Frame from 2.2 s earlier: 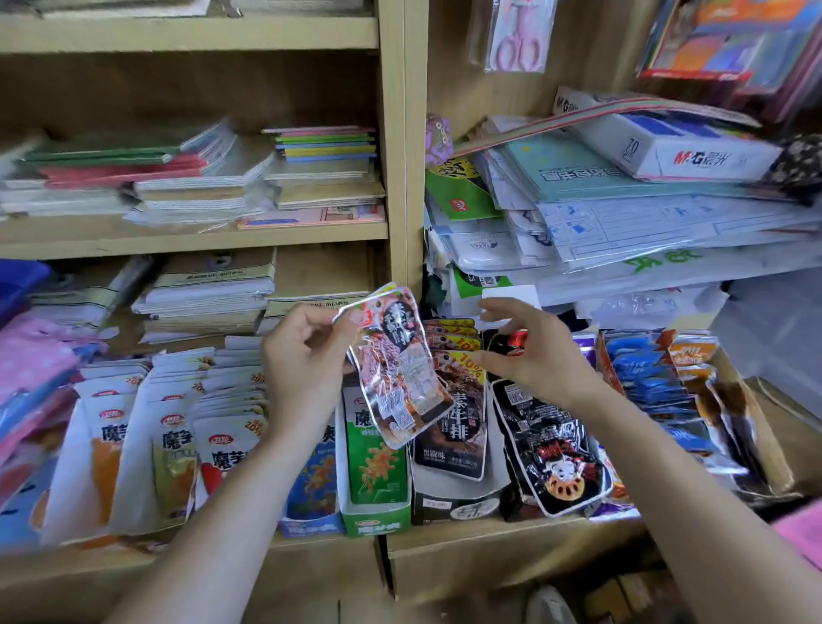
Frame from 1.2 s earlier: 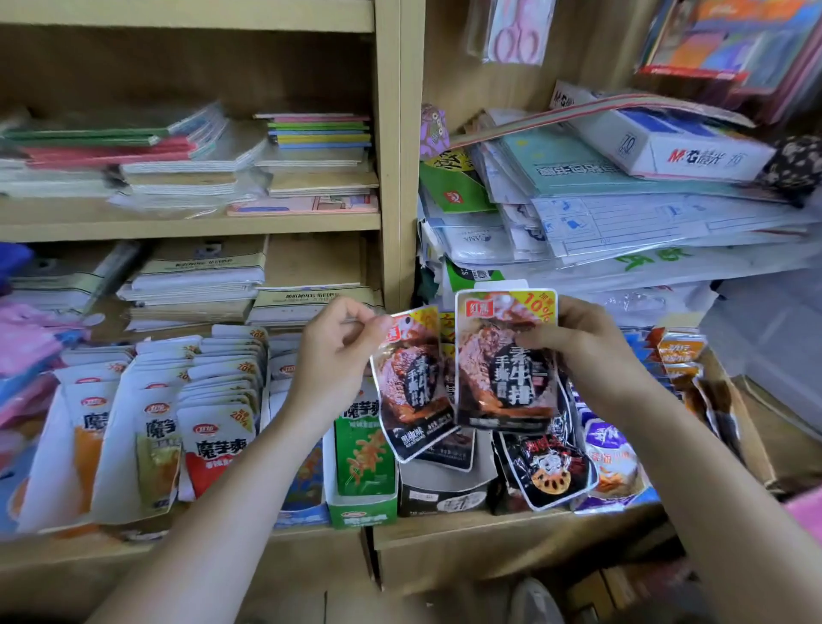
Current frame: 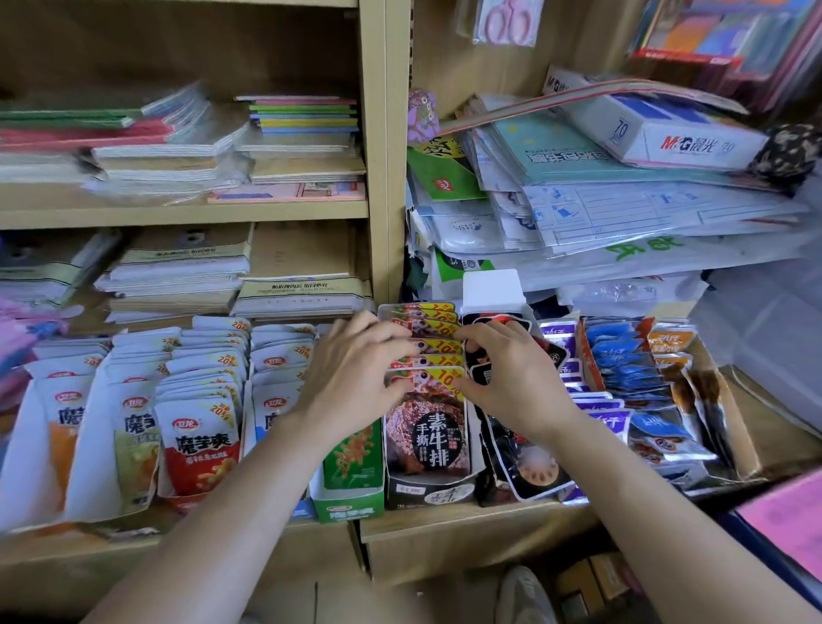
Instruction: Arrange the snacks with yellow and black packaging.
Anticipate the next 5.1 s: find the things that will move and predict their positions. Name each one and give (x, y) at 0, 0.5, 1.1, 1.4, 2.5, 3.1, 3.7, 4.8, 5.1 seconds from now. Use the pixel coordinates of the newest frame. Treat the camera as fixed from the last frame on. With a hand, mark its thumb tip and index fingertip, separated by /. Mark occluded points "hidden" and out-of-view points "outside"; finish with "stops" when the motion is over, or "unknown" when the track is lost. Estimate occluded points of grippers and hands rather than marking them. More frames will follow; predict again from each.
yellow-topped dark vegetarian steak packet: (428, 425) (430, 438) (429, 427) (427, 424) (423, 394) (430, 397) (458, 388) stops
black lotus root snack packet: (529, 453) (529, 453) (529, 453) (529, 453) (529, 453) (537, 425) (557, 444) (706, 353) (717, 358)
black lotus root snack packet: hidden hidden hidden hidden hidden hidden hidden (525, 442) (530, 420)
left hand: (416, 385)/(419, 348) (423, 403)/(426, 389) (418, 346)/(416, 329) (423, 334)/(420, 328) (430, 375)/(415, 305) (425, 382)/(409, 308) (541, 492)/(543, 419) (518, 433)/(549, 389) (531, 416)/(521, 383)
right hand: (453, 380)/(455, 333) (451, 408)/(453, 358) (453, 382)/(451, 361) (445, 373)/(449, 368) (446, 344)/(449, 339) (510, 356)/(507, 340) (556, 460)/(530, 389) (634, 337)/(652, 333) (650, 337)/(652, 340)

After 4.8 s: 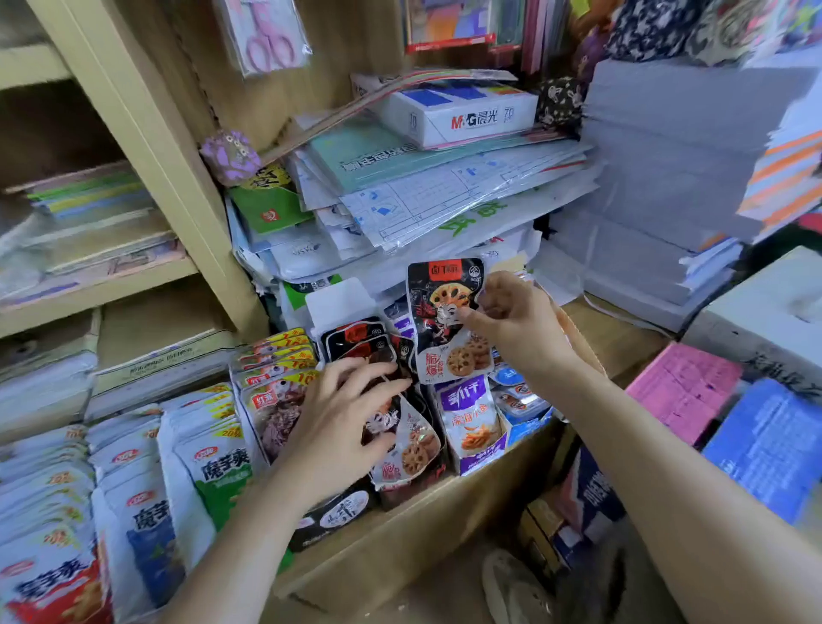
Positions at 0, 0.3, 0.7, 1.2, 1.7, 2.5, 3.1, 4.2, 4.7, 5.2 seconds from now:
black lotus root snack packet: (450, 320) (464, 321) (486, 319) (460, 330) (455, 345) (440, 308) (434, 311) (355, 363) (353, 353) (356, 361)
black lotus root snack packet: (401, 437) (395, 416) (381, 386) (395, 382) (392, 421) (490, 308) (488, 311) (409, 375) (367, 399) (368, 406)
left hand: (393, 431)/(408, 379) (394, 412)/(379, 384) (358, 372)/(352, 374) (377, 369)/(374, 365) (367, 406)/(361, 395) (395, 398)/(385, 353) (382, 402)/(380, 382) (335, 358)/(325, 357) (377, 390)/(342, 346) (377, 393)/(348, 371)
right hand: (457, 309)/(471, 300) (469, 304)/(476, 305) (489, 295)/(495, 301) (463, 313)/(459, 317) (455, 334)/(458, 340) (501, 296)/(498, 277) (498, 296)/(494, 276) (416, 372)/(408, 350) (380, 397)/(399, 383) (394, 316)/(413, 334)

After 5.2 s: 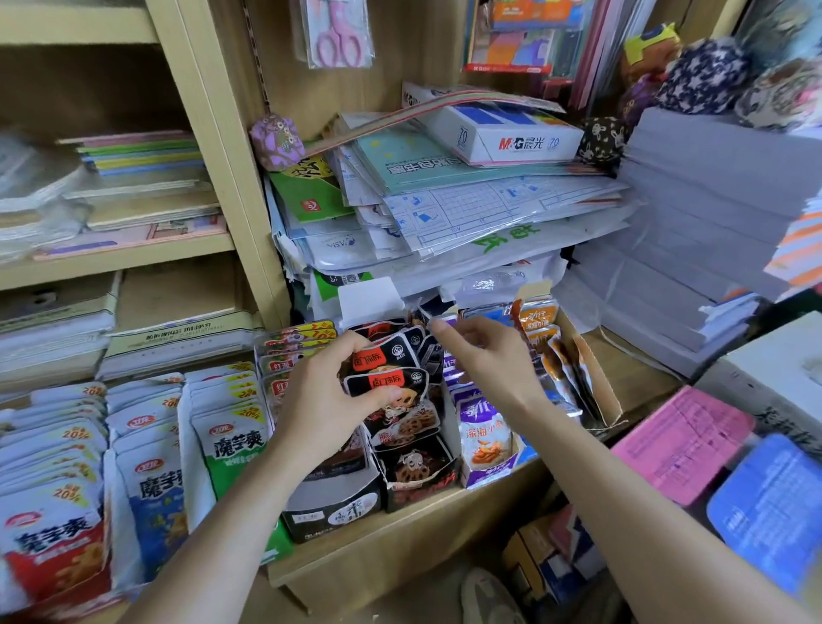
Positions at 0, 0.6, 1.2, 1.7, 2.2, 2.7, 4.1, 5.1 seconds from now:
black lotus root snack packet: (385, 359) (377, 350) (351, 349) (371, 334) (368, 344) (362, 310) (333, 306) (354, 319)
black lotus root snack packet: (396, 405) (399, 397) (365, 380) (381, 357) (359, 376) (359, 353) hidden hidden
black lotus root snack packet: (437, 313) (483, 322) (414, 389) (412, 399) (401, 400) (405, 376) (387, 347) (400, 352)
black lotus root snack packet: hidden hidden hidden hidden hidden hidden (407, 419) (409, 396)
left hand: (406, 393)/(380, 368) (404, 380)/(371, 361) (373, 362)/(370, 354) (358, 335)/(368, 342) (397, 394)/(368, 325) (387, 369)/(343, 284) (377, 383)/(378, 330) (407, 407)/(391, 356)
right hand: (433, 321)/(443, 341) (521, 322)/(503, 331) (435, 385)/(448, 372) (430, 391)/(433, 378) (425, 396)/(428, 366) (412, 397)/(409, 320) (429, 401)/(435, 402) (441, 423)/(435, 392)

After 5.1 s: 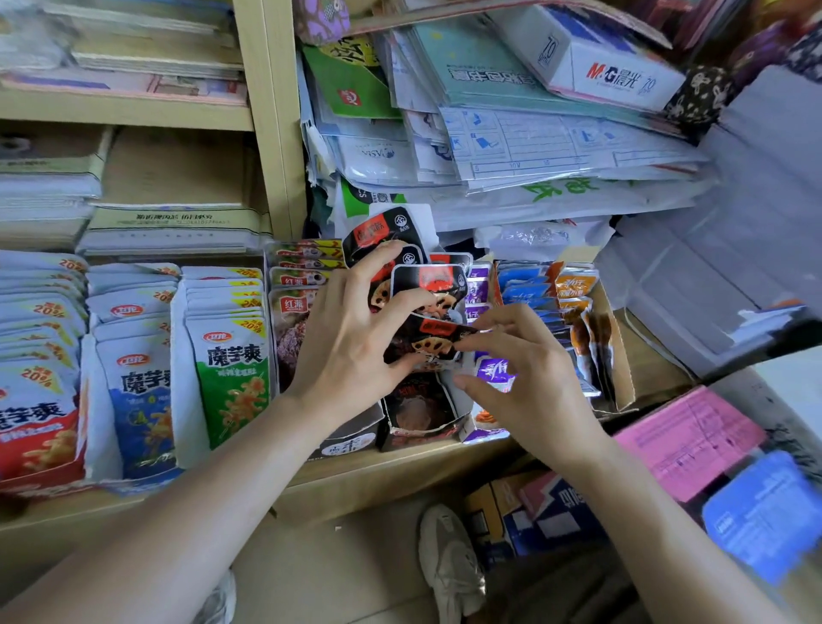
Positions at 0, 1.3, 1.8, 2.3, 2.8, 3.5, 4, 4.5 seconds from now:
black lotus root snack packet: (385, 244) (372, 240) (376, 236) (373, 234) (378, 238) (374, 231) (375, 228) (380, 211)
black lotus root snack packet: hidden (375, 269) (378, 264) (375, 261) (366, 272) (371, 258) (372, 256) (375, 236)
black lotus root snack packet: (429, 293) (413, 290) (416, 285) (407, 284) (410, 288) (408, 278) (410, 274) (416, 251)
black lotus root snack packet: (430, 342) (414, 327) (418, 323) (415, 322) (414, 326) (419, 315) (419, 313) (415, 286)
black lotus root snack packet: hidden hidden hidden hidden hidden (430, 386) (431, 379) (431, 347)
left hand: (424, 353)/(420, 295) (399, 334)/(406, 292) (402, 332)/(406, 288) (402, 338)/(401, 291) (406, 331)/(399, 298) (408, 330)/(400, 289) (411, 332)/(404, 286) (391, 291)/(400, 258)
right hand: (460, 378)/(460, 344) (408, 404)/(380, 380) (413, 389)/(410, 394) (416, 393)/(380, 390) (418, 387)/(390, 381) (428, 377)/(419, 382) (449, 389)/(430, 367) (469, 324)/(461, 288)

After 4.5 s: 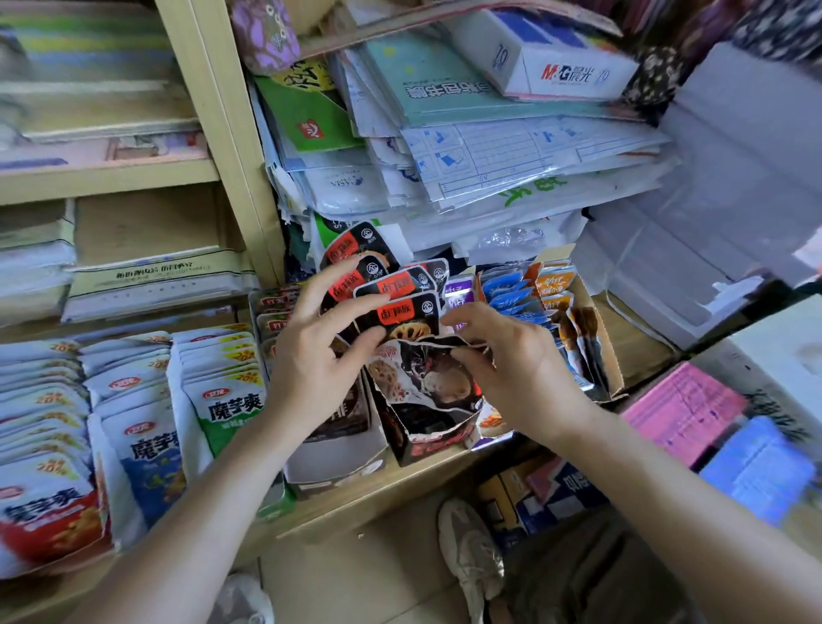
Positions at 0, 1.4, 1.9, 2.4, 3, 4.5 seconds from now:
black lotus root snack packet: (357, 250) (395, 320) stops
black lotus root snack packet: (401, 319) (421, 374) (411, 379) (415, 376) (412, 373) hidden
black lotus root snack packet: (424, 376) (461, 399) (441, 410) (455, 428) (460, 426) (437, 425)
left hand: (378, 327)/(383, 294) (385, 368)/(401, 351) (397, 407)/(407, 377) (379, 367)/(390, 356) (383, 367)/(392, 357) (425, 402)/(403, 419)
right hand: (457, 348)/(445, 316) (499, 370)/(472, 337) (454, 393)/(452, 343) (477, 402)/(472, 394) (473, 393)/(463, 383) (438, 382)/(438, 372)

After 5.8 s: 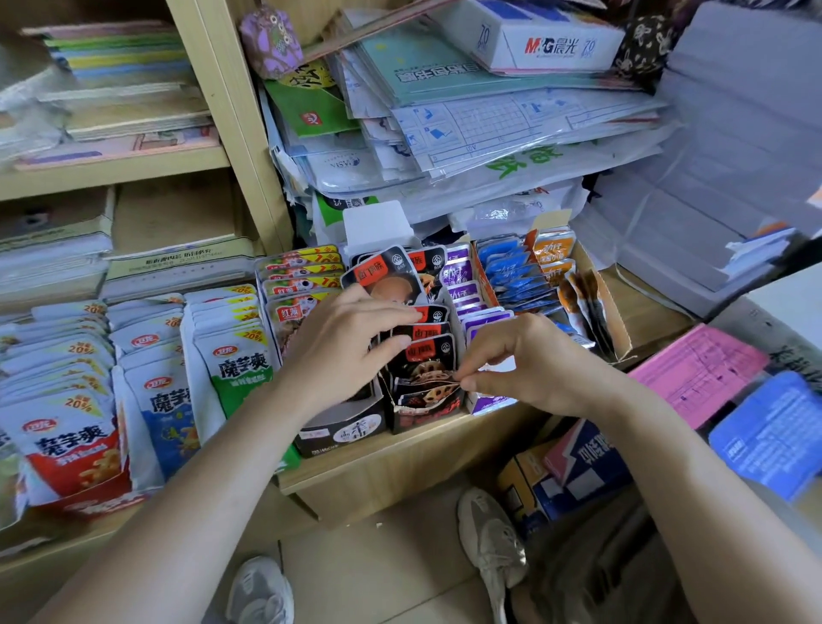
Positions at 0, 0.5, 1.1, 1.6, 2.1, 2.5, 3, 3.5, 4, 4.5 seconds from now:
black lotus root snack packet: (385, 283) (389, 284) (391, 292) (396, 298) (406, 307) (413, 306) (413, 314) (398, 314) stops
left hand: (410, 337)/(419, 312) (408, 329)/(414, 326) (387, 324)/(397, 316) (401, 330)/(411, 325) (373, 303)/(379, 288) (387, 309)/(406, 294) (388, 319)/(415, 309) (395, 274)/(401, 262) (370, 274)/(375, 264) (364, 276)/(372, 269)
right hand: (464, 378)/(456, 375) (449, 361)/(452, 338) (447, 364)/(438, 334) (437, 355)/(436, 292) (436, 352)/(436, 289) (433, 354)/(430, 308) (432, 356)/(429, 280) (430, 352)/(412, 300) (430, 299)/(434, 303) (429, 298)/(427, 294)

